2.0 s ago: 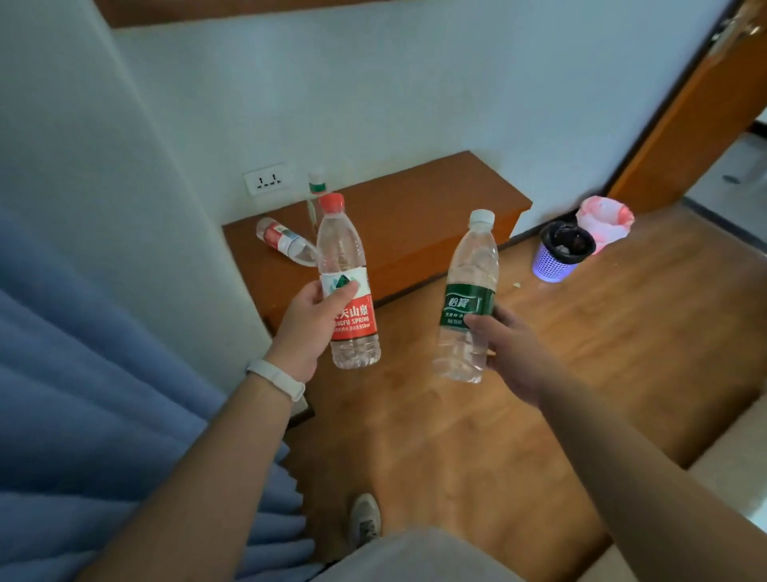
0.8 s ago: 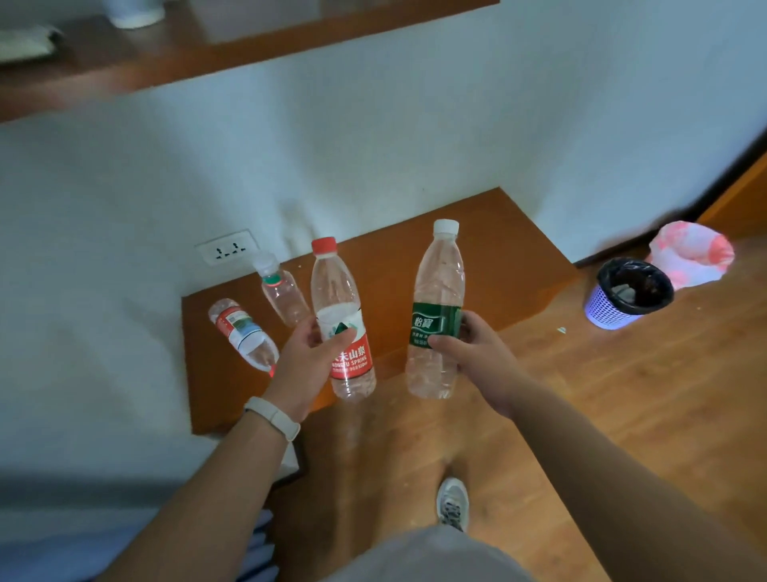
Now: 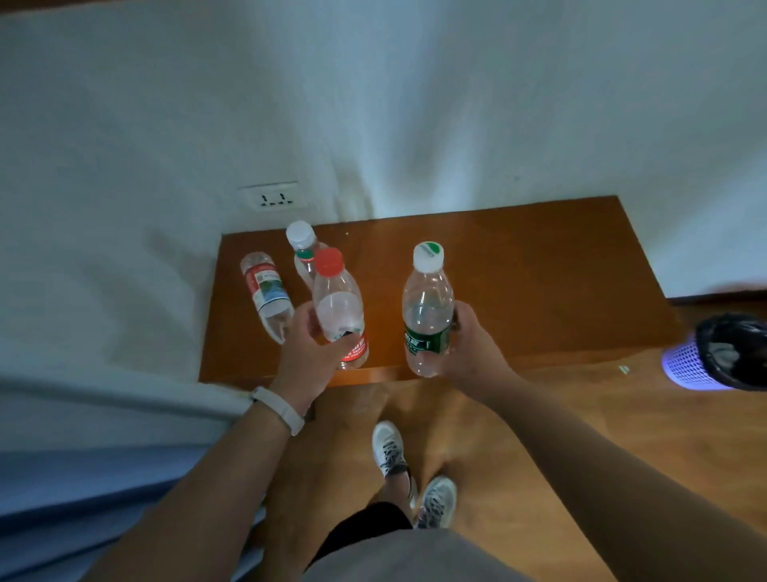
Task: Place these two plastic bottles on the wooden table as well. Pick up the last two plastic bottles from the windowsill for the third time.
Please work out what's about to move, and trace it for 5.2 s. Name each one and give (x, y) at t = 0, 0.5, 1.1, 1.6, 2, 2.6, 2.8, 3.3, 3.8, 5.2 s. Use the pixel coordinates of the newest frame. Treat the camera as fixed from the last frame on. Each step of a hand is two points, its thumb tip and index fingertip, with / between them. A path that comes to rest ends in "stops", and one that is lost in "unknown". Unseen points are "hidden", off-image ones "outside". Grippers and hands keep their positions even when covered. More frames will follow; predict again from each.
white-capped bottle with dark green label: (428, 312) (389, 280) (383, 272) (382, 274) (382, 274) (382, 274) (382, 274) hidden hidden hidden
left hand: (361, 334)/(332, 302) (351, 314)/(320, 288) (358, 312)/(325, 298) (345, 331)/(313, 306) (345, 356)/(314, 335) (339, 535)/(293, 524) outside outside unknown
right hand: (413, 361)/(435, 308) (375, 317)/(393, 273) (379, 305)/(389, 265) (403, 306)/(404, 269) (425, 320)/(409, 297) (374, 454)/(336, 426) outside/(305, 559) outside unknown

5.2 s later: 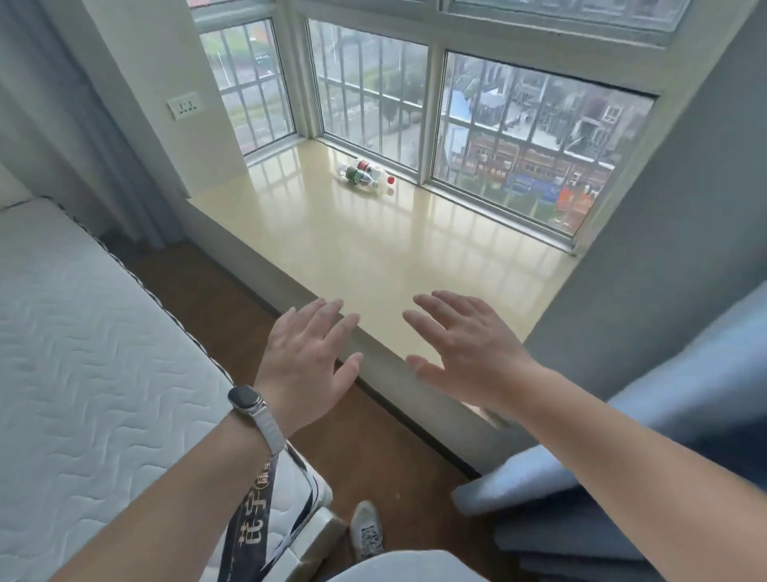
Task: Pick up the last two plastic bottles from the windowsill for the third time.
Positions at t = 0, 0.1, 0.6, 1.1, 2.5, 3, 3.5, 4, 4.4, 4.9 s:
left hand: (355, 355)/(350, 320) (340, 325)/(335, 292) (284, 246)/(279, 217) (267, 198)/(257, 182) (136, 141)/(132, 136) (171, 131)/(170, 127) (225, 108)/(227, 107) (287, 105)/(295, 107) (319, 126)/(328, 128) (360, 158)/(366, 159)
right hand: (406, 351)/(400, 303) (388, 316)/(386, 276) (343, 234)/(349, 218) (318, 186)/(318, 176) (190, 137)/(196, 129) (213, 129)/(223, 125) (254, 116)/(265, 120) (307, 120)/(320, 121) (326, 139)/(340, 141) (350, 169)/(360, 181)

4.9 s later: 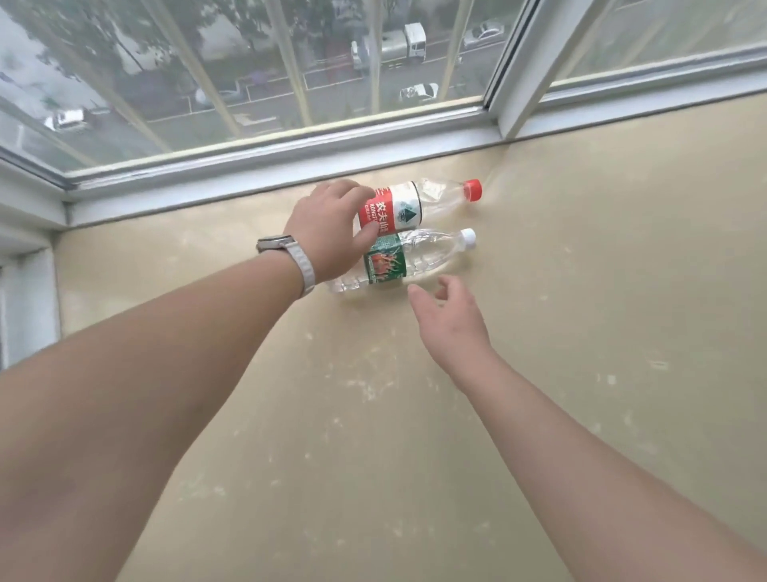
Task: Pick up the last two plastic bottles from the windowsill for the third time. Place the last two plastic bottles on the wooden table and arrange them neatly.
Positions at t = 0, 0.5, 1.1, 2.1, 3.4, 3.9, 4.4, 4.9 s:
red-capped bottle with red and white label: (405, 205) (411, 210) (375, 210) (180, 304) hidden hidden hidden hidden
white-capped bottle with green picture label: (399, 258) (394, 265) (396, 275) (604, 475) hidden hidden hidden hidden
left hand: (375, 220)/(369, 195) (398, 229)/(374, 195) (369, 245)/(347, 221) outside/(157, 313) unknown
right hand: (412, 285)/(438, 276) (394, 229)/(421, 255) (394, 254)/(421, 257) outside/(638, 370) unknown

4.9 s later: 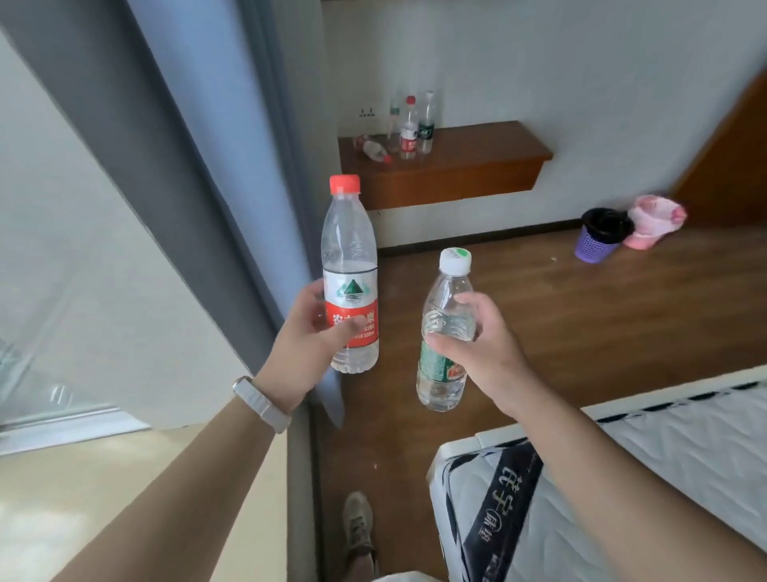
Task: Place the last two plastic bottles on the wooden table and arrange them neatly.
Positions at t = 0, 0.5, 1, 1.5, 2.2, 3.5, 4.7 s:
red-capped bottle with red and white label: (351, 276) (355, 191) (391, 155) (443, 99) (466, 70) (482, 76) (465, 103)
white-capped bottle with green picture label: (447, 332) (418, 240) (445, 197) (496, 140) (511, 102) (510, 88) (486, 96)
left hand: (367, 317)/(345, 286) (363, 220)/(352, 200) (397, 174)/(386, 164) (448, 111)/(436, 110) (468, 76)/(465, 79) (488, 87)/(476, 84) (468, 115)/(461, 106)
right hand: (427, 337)/(451, 297) (398, 237)/(427, 211) (430, 192)/(451, 178) (484, 134)/(504, 121) (499, 97)/(516, 89) (505, 84)/(512, 79) (485, 95)/(489, 89)

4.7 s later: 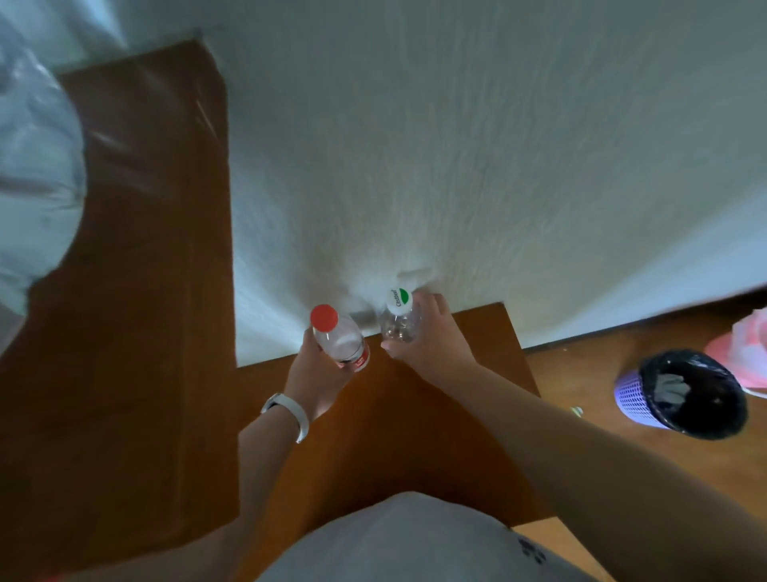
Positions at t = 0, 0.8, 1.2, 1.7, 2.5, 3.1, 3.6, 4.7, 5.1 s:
red-capped bottle with red and white label: (112, 567) (112, 567) (112, 567) (112, 567) (115, 564) (141, 529) (198, 403) (208, 376) (207, 375)
white-capped bottle with dark green label: (168, 519) (168, 519) (168, 519) (168, 519) (178, 529) (198, 504) (268, 385) (268, 360) (267, 362)
left hand: (355, 367)/(338, 327) (327, 402)/(298, 367) (306, 490)/(291, 450) (233, 568)/(212, 529) outside/(67, 561) (133, 550)/(89, 510) (194, 420)/(168, 381) (195, 391)/(163, 352) (175, 481)/(157, 429)
right hand: (387, 342)/(407, 300) (407, 370)/(419, 332) (363, 462)/(356, 414) (272, 544)/(264, 487) (139, 581)/(153, 506) (160, 544)/(174, 494) (233, 404)/(261, 366) (238, 391)/(278, 333) (229, 449)/(243, 390)

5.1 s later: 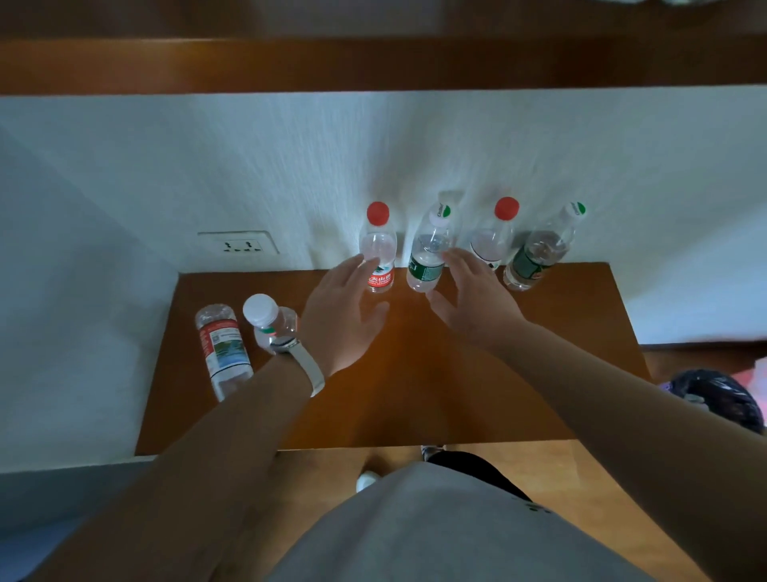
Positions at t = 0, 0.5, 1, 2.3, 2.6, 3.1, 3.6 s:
red-capped bottle with landscape picture label: (224, 350) (224, 350) (224, 350) (224, 362) (251, 325) (270, 259) (275, 250)
small clear bottle with wide white cap: (272, 323) (272, 323) (272, 323) (288, 317) (319, 293) (320, 261) (319, 251)
left hand: (386, 301)/(373, 259) (310, 398)/(303, 359) (257, 417)/(241, 380) (224, 398)/(246, 362) (257, 344)/(255, 311) (283, 266)/(275, 246) (292, 255)/(278, 238)
right hand: (429, 290)/(442, 248) (353, 357)/(350, 310) (310, 380)/(299, 342) (271, 336)/(299, 296) (294, 303)/(330, 274) (299, 277)/(331, 247) (316, 270)/(327, 235)

